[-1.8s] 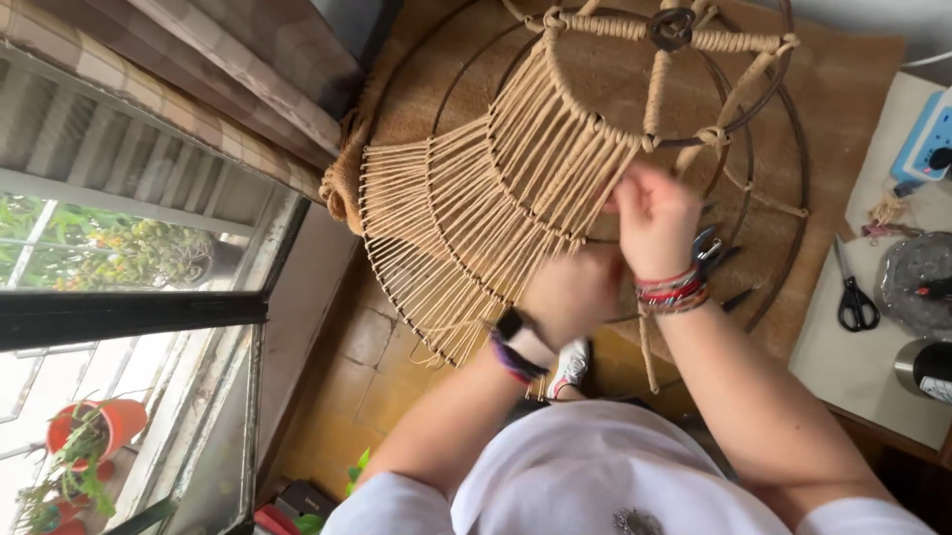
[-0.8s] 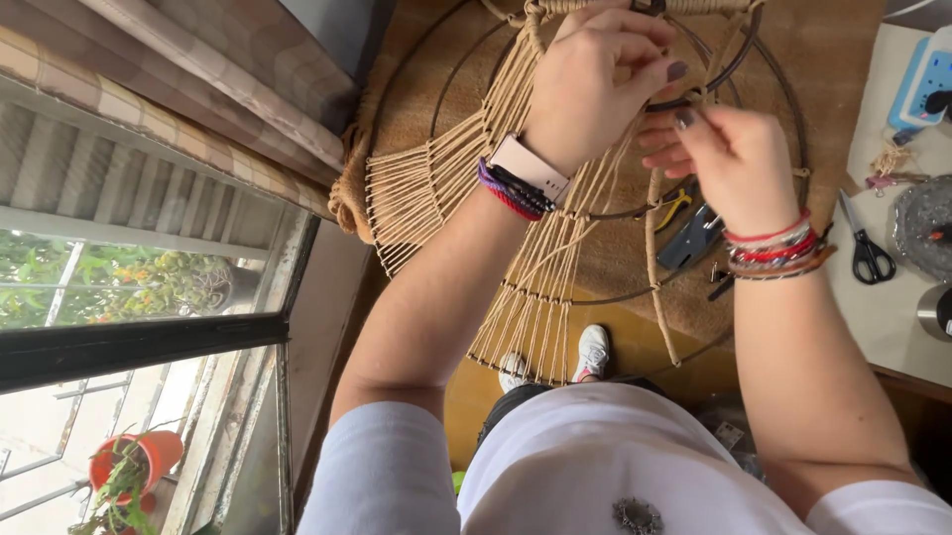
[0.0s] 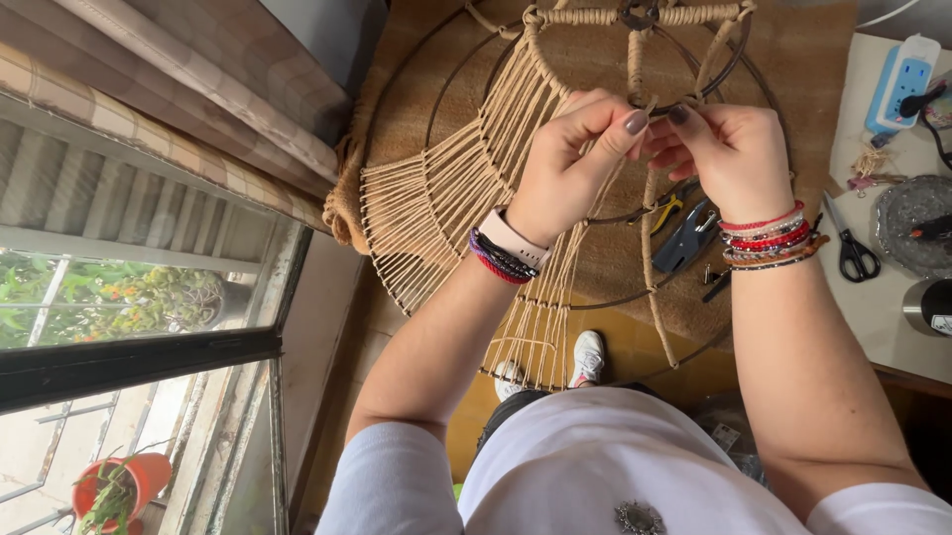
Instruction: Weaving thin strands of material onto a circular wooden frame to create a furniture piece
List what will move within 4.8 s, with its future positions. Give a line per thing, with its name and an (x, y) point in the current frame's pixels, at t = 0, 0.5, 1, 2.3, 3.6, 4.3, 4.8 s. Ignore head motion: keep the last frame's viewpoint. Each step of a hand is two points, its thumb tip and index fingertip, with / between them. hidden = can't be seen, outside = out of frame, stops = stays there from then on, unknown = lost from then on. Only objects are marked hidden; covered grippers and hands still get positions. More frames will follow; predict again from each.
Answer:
long tan weaving cord: (652, 110) (664, 189) (653, 217) (617, 241) (609, 259) (650, 279) (645, 323)
left hand: (640, 123)/(636, 158) (642, 266)/(632, 280) (619, 271)/(618, 276) (631, 281)/(612, 266) (625, 290)/(596, 266) (622, 285)/(619, 293) (619, 304)/(614, 270)
right hand: (673, 104)/(648, 135) (675, 114)/(652, 141) (675, 164)/(664, 175) (635, 299)/(633, 310) (667, 292)/(623, 246) (649, 336)/(641, 325) (697, 324)/(677, 322)

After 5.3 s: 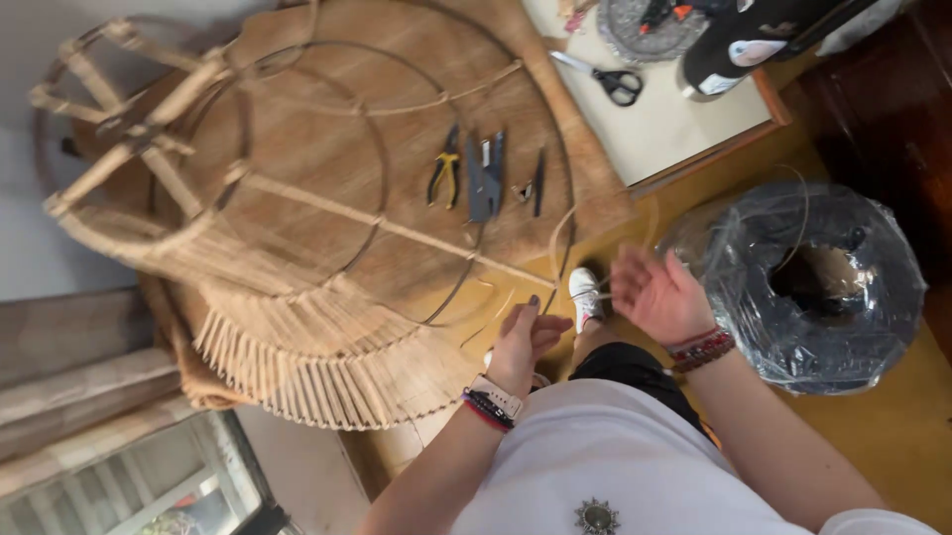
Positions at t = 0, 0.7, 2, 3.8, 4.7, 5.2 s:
long tan weaving cord: (562, 245) (393, 209) stops
steel table knife: hidden hidden (638, 193) (662, 253) (437, 313) (357, 284)
left hand: (535, 297)/(542, 312) (622, 256)/(629, 244) (630, 243)/(622, 211) (664, 247)/(669, 233) (335, 323)/(339, 306) (260, 208)/(280, 194)
right hand: (665, 249)/(623, 254) (647, 215)/(632, 217) (650, 206)/(648, 195) (695, 277)/(685, 280) (428, 318)/(418, 323) (340, 257)/(332, 259)

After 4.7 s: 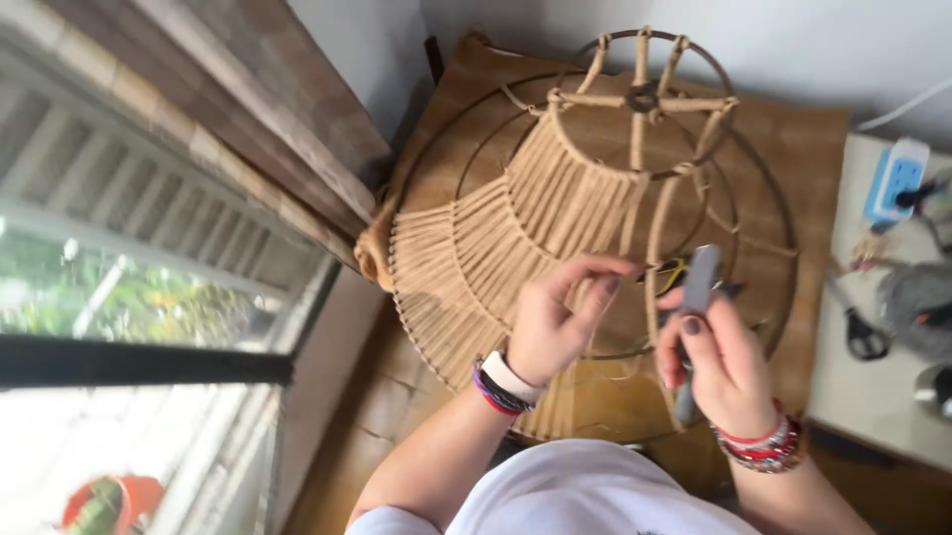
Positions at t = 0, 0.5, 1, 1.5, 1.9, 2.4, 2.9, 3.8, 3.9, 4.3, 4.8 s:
long tan weaving cord: (628, 238) (628, 238) (628, 238) (628, 238) (628, 238) (628, 238) (628, 238) (628, 238) (628, 238) (628, 238) (723, 284)
steel table knife: (695, 320) (614, 258) (628, 244) (640, 243) (632, 233) (650, 229) (659, 243) (671, 238) (671, 241) (728, 236) (773, 271)
left hand: (615, 282)/(632, 269) (584, 161)/(613, 156) (587, 157)/(610, 148) (596, 154)/(608, 150) (601, 154)/(607, 150) (596, 148)/(617, 137) (599, 150)/(619, 136) (599, 157)/(619, 142) (599, 161)/(617, 146) (596, 153)/(614, 151) (754, 293)/(767, 277)
right hand: (686, 320)/(661, 322) (617, 232)/(604, 232) (623, 214)/(643, 195) (625, 230)/(641, 206) (620, 235)/(636, 200) (637, 231)/(659, 197) (638, 236)/(642, 209) (646, 228)/(652, 217) (642, 229)/(644, 209) (713, 231)/(697, 230) (766, 280)/(771, 264)

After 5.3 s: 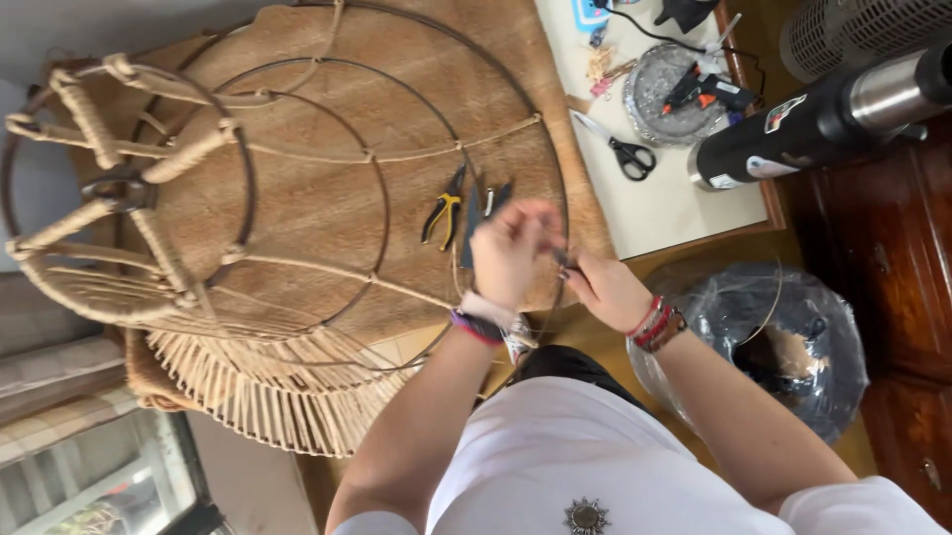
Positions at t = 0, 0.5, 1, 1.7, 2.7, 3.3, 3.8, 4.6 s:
long tan weaving cord: (513, 238) (515, 241) (406, 316) (260, 333) (187, 225) (144, 268) (154, 314) (128, 320)
steel table knife: (573, 270) (616, 193) (574, 217) stops
left hand: (537, 221)/(551, 215) (538, 228)/(548, 220) (366, 373)/(381, 355) (171, 273)/(146, 325) (175, 274)/(186, 301) (152, 284)/(152, 274) (148, 301)/(174, 321) (92, 313)/(125, 280)
right hand: (564, 272)/(573, 264) (579, 189)/(573, 164) (440, 243)/(423, 246) (253, 297)/(281, 323) (246, 214)/(211, 218) (210, 227)/(144, 218) (205, 290)/(148, 234) (231, 271)/(154, 224)

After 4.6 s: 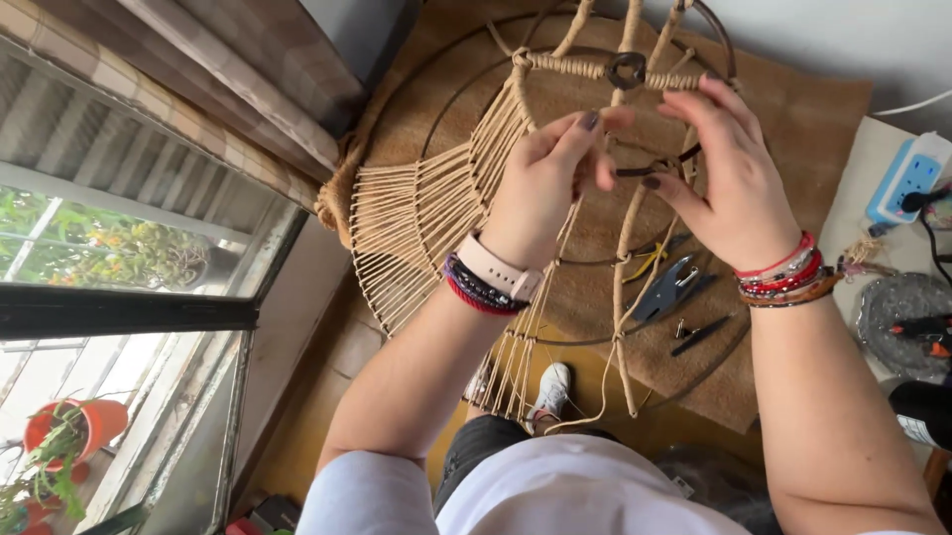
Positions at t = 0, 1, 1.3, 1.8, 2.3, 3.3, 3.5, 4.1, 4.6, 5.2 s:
long tan weaving cord: (632, 146) (731, 180) (577, 311) (558, 295) (560, 294) (568, 255) (542, 267) (546, 281) (552, 272) (592, 270)
left hand: (591, 121)/(628, 118) (577, 281)/(576, 291) (533, 343)/(548, 332) (556, 271)/(567, 307) (559, 290)/(571, 291) (549, 293)/(545, 295) (539, 282)/(552, 296) (557, 283)/(561, 303) (544, 280)/(544, 293) (556, 300)/(533, 264)
right hand: (654, 169)/(670, 99) (782, 256)/(808, 215) (607, 247)/(573, 224) (553, 360)/(551, 366) (559, 349)/(556, 355) (592, 230)/(579, 254) (509, 360)/(518, 376) (538, 377)/(540, 397) (563, 363)/(556, 367) (624, 297)/(596, 252)

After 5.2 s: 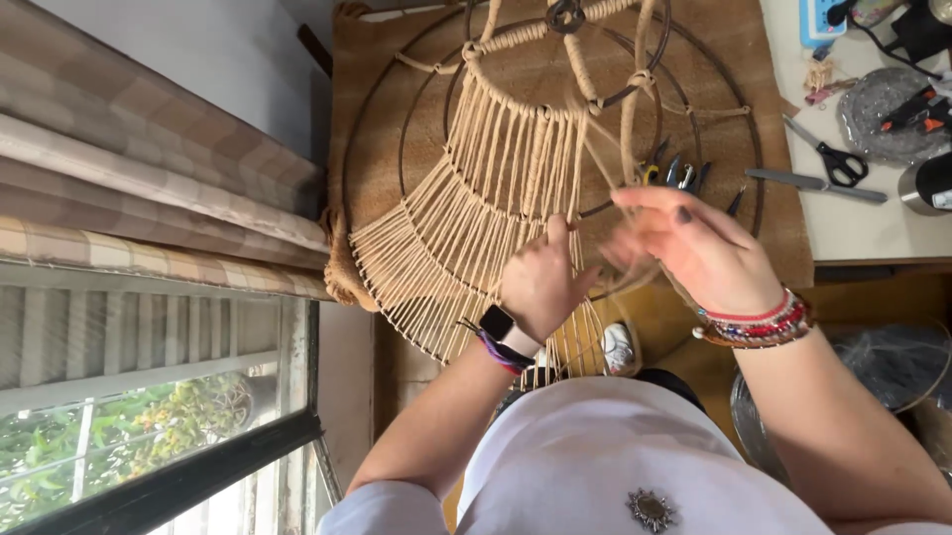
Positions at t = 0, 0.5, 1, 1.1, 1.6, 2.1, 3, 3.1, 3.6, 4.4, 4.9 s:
long tan weaving cord: (622, 215) (649, 249) (599, 120) (598, 121) (633, 77) (708, 177) (637, 223) (626, 244) (637, 237) (622, 240) (628, 275)
left hand: (600, 261)/(563, 241) (601, 246)/(589, 197) (653, 165)/(607, 112) (647, 160)/(620, 111) (636, 221)/(616, 170) (604, 172)/(627, 177) (606, 220)/(637, 236) (610, 226)/(643, 247) (615, 233)/(613, 255) (605, 241)/(607, 279) (624, 239)/(607, 258)
right hand: (671, 219)/(621, 197) (669, 227)/(658, 214) (600, 86)/(590, 86) (603, 87)/(589, 85) (659, 65)/(654, 82) (727, 140)/(775, 146) (639, 263)/(669, 294) (632, 287)/(663, 304) (649, 299)/(648, 304) (660, 270)/(651, 280) (687, 286)/(676, 294)

